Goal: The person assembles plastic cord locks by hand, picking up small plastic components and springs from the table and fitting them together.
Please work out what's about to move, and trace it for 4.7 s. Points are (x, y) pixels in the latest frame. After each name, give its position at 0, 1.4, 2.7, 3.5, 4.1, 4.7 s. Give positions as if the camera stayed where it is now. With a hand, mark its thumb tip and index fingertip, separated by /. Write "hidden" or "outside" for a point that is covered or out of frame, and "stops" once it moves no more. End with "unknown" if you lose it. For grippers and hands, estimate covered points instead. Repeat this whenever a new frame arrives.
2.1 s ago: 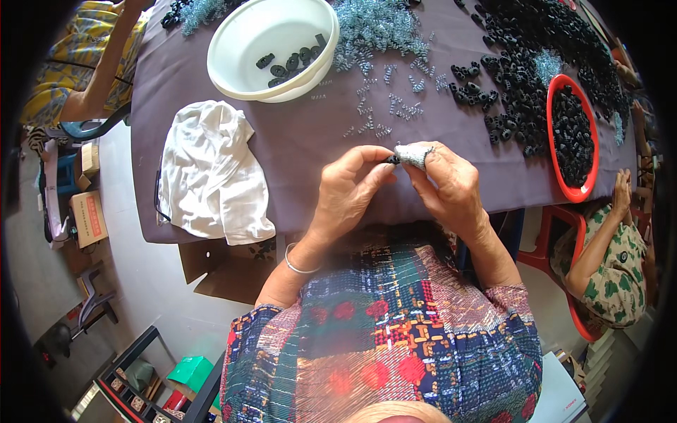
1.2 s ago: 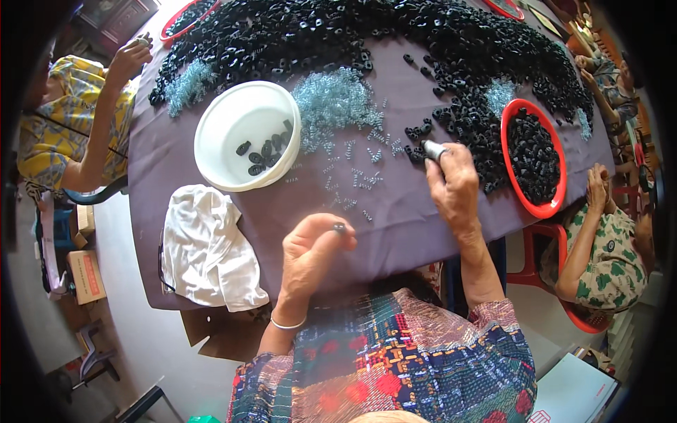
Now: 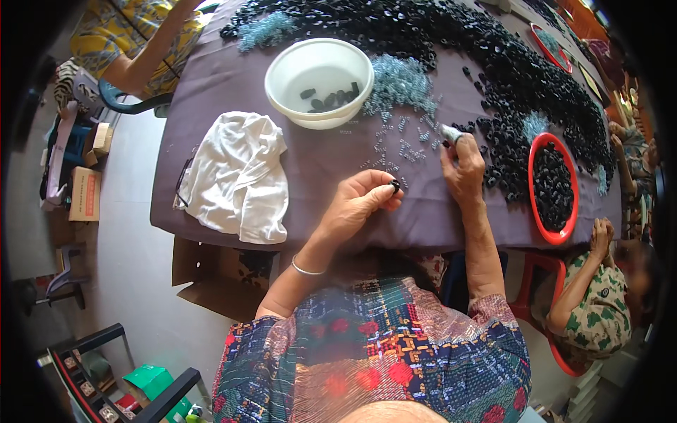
black plastic cord lock body: (396, 185) (393, 182) (403, 199) (404, 207) (401, 201) (399, 194)
small black plastic plunger: (446, 144) (424, 167) (410, 195) (410, 204) (405, 200) (405, 191)
left hand: (387, 189)/(393, 181) (385, 184)/(391, 178) (399, 206)/(399, 198) (401, 214)/(400, 204) (398, 208)/(398, 200) (395, 199)/(395, 194)
right hand: (444, 149)/(448, 141) (426, 168)/(427, 156) (414, 197)/(410, 189) (416, 209)/(415, 199) (413, 205)/(414, 195) (410, 199)/(411, 183)

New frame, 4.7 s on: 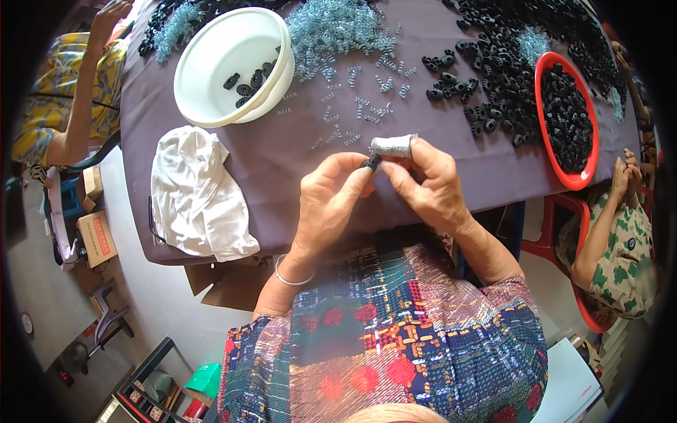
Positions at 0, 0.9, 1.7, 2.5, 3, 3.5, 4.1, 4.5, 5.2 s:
black plastic cord lock body: (370, 164) (371, 160) (378, 153) (380, 159) (377, 161) (233, 74) hidden hidden hidden
black plastic cord lock body: hidden hidden hidden hidden hidden hidden (423, 111) (406, 142) (377, 178)
left hand: (367, 171)/(367, 162) (362, 171)/(363, 162) (372, 159)/(375, 157) (368, 161)/(375, 160) (371, 165)/(373, 158) (231, 84)/(221, 77) (384, 187)/(387, 174) (384, 170)/(384, 156) (375, 183)/(375, 169)
right hand: (385, 168)/(382, 147) (383, 172)/(384, 137) (375, 170)/(383, 144) (377, 172)/(386, 149) (450, 96)/(456, 85) (447, 111)/(449, 98) (427, 121)/(430, 107) (415, 149)/(416, 129) (447, 113)/(452, 103)

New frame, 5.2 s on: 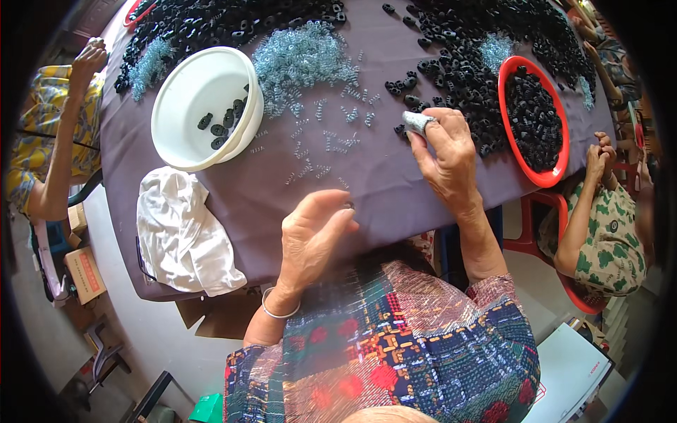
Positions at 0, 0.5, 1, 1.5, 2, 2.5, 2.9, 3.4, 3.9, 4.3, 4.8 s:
black plastic cord lock body: (348, 207) (352, 214) (312, 189) hidden hidden hidden (317, 181) stops
small metal spring: hidden (373, 129) (373, 131) (369, 157) (380, 155) (381, 147) (400, 147) (388, 155) (401, 152) (409, 152) (416, 148)
left hand: (348, 211)/(346, 197) (352, 223)/(350, 209) (310, 199)/(303, 186) (359, 167)/(358, 146) (366, 154)/(370, 150) (365, 146)/(374, 141) (387, 150)/(392, 140) (384, 166)/(378, 155) (388, 157)/(389, 148) (399, 157)/(399, 150) (401, 162)/(397, 143)
right hand: (412, 135)/(416, 125) (384, 125)/(385, 117) (385, 135)/(387, 127) (380, 160)/(386, 152) (391, 159)/(398, 153) (395, 154)/(392, 140) (404, 159)/(408, 137) (401, 159)/(399, 146) (408, 158)/(405, 147) (416, 153)/(411, 145) (421, 150)/(417, 139)

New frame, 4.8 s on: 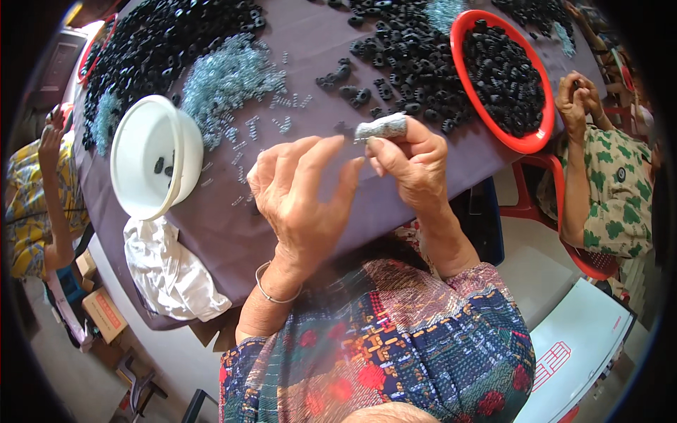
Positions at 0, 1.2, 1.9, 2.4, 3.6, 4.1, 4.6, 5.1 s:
black plastic cord lock body: (254, 208) (277, 229) (295, 233) (296, 228) hidden (291, 221) stops
small metal spring: (365, 143) (337, 180) (309, 222) hidden hidden hidden hidden hidden
left hand: (349, 163)/(335, 145) (284, 228)/(278, 215) (302, 236)/(296, 219) (302, 232)/(299, 218) unknown
right hand: (370, 143)/(364, 132) (346, 182)/(340, 171) (320, 220)/(317, 213) (321, 224)/(306, 210) (336, 131)/(332, 122) (321, 189)/(310, 174) (318, 212)/(307, 193) (315, 215)/(304, 202)

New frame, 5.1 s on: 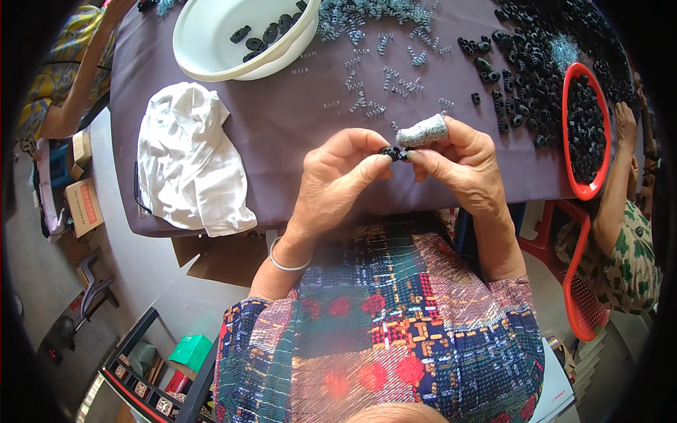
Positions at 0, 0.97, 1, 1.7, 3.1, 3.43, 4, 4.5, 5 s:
black plastic cord lock body: (389, 152) (392, 155) (392, 155) (388, 147) (388, 148) (381, 148) (289, 76) (257, 41) hidden
small black plastic plunger: (404, 153) (402, 154) (402, 154) (394, 145) hidden hidden hidden hidden hidden
left hand: (386, 162)/(384, 144) (387, 163)/(385, 149) (386, 163)/(384, 150) (387, 158)/(382, 142) (377, 146)/(377, 145) (369, 148)/(373, 144) (278, 88)/(269, 72) (252, 50)/(239, 38) (390, 155)/(396, 145)
right hand: (412, 157)/(404, 139) (410, 158)/(404, 142) (409, 158)/(404, 142) (400, 149)/(401, 138) (386, 157)/(396, 142) (393, 161)/(399, 133) (469, 107)/(480, 103) (477, 91)/(486, 73) (462, 117)/(471, 102)

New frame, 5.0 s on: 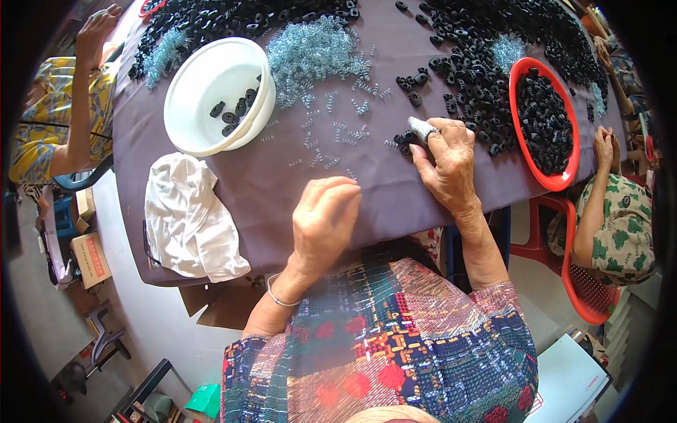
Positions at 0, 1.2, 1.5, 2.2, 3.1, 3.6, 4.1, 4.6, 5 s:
black plastic cord lock body: hidden (404, 151) (404, 151) (377, 177) (341, 197) (339, 186) (349, 194) (342, 193) (326, 193)
small metal spring: hidden hidden hidden hidden hidden (358, 172) (352, 194) (344, 193) (328, 193)
left hand: (353, 197)/(354, 188) (358, 195)/(354, 184) (359, 198)/(353, 189) (354, 196)/(349, 185) (334, 205)/(331, 189) (334, 199)/(328, 183) (343, 203)/(340, 192) (335, 201)/(331, 188) (320, 202)/(316, 190)
right hand: (417, 148)/(420, 132) (428, 152)/(429, 137) (418, 149)/(418, 130) (385, 183)/(385, 174) (383, 183)/(387, 171) (367, 177)/(371, 172) (367, 195)/(365, 188) (358, 203)/(348, 186) (389, 181)/(387, 163)

